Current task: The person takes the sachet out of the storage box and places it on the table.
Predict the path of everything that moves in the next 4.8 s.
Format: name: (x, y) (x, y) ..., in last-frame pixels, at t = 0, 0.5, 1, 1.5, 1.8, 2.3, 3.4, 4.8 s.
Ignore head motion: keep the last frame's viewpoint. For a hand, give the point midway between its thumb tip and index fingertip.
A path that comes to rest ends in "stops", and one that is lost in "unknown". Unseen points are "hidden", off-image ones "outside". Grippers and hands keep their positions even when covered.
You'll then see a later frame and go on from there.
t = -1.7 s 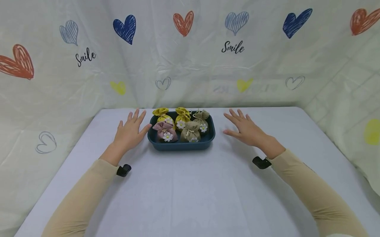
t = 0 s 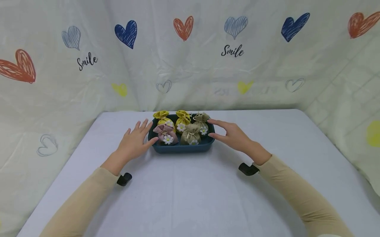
right hand: (214, 128) (208, 126) (203, 128) (200, 130) (200, 131) (200, 132) (196, 136) (195, 131)

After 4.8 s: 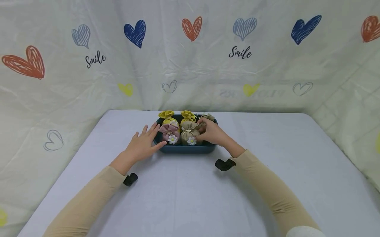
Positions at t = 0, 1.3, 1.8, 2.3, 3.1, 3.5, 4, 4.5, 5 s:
beige sachet with daisy: (190, 134) (202, 129) (207, 129) (216, 128) (231, 126) (242, 126) (252, 126) (257, 126) (263, 125)
right hand: (200, 132) (212, 128) (219, 127) (228, 127) (243, 125) (254, 126) (266, 126) (272, 126) (277, 126)

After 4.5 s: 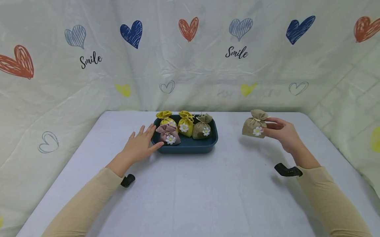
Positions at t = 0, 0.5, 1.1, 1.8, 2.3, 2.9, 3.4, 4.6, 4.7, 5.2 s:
beige sachet with daisy: (255, 125) (261, 124) (263, 124) stops
right hand: (269, 125) (274, 125) (277, 125) (277, 122) (277, 122) (277, 120) (276, 123) (276, 124) (278, 125) (285, 126)

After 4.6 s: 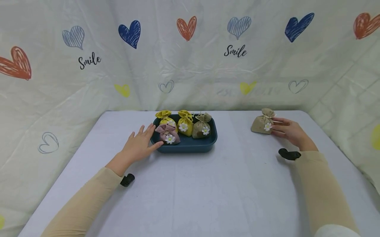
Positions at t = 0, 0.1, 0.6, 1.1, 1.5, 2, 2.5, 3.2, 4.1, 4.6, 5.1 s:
right hand: (275, 123) (277, 124) (284, 125) (284, 123) (272, 124) (254, 122) (241, 124) (224, 125) (204, 128) (193, 132) (187, 132)

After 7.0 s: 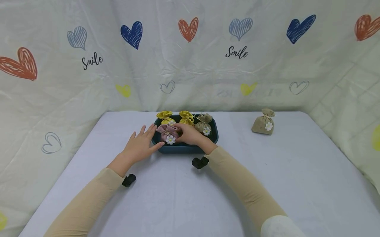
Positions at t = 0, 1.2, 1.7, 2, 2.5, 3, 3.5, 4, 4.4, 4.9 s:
pink sachet with daisy: (169, 134) (169, 132) (172, 131) (174, 130) (178, 130) (181, 128) (185, 128) (192, 129) (198, 129) (207, 128)
right hand: (177, 133) (178, 132) (183, 130) (185, 128) (189, 127) (193, 127) (197, 126) (205, 128) (212, 128) (221, 128)

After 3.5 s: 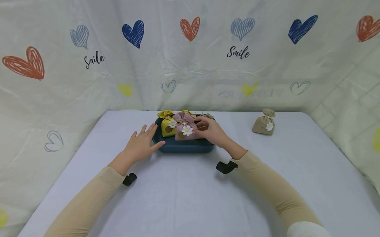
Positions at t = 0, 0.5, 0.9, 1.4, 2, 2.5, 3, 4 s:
pink sachet with daisy: (186, 127) (193, 129) (199, 129) (208, 128) (222, 129) (232, 128) (244, 126) (265, 123)
right hand: (198, 126) (205, 128) (212, 128) (222, 128) (236, 129) (247, 128) (258, 127) (279, 125)

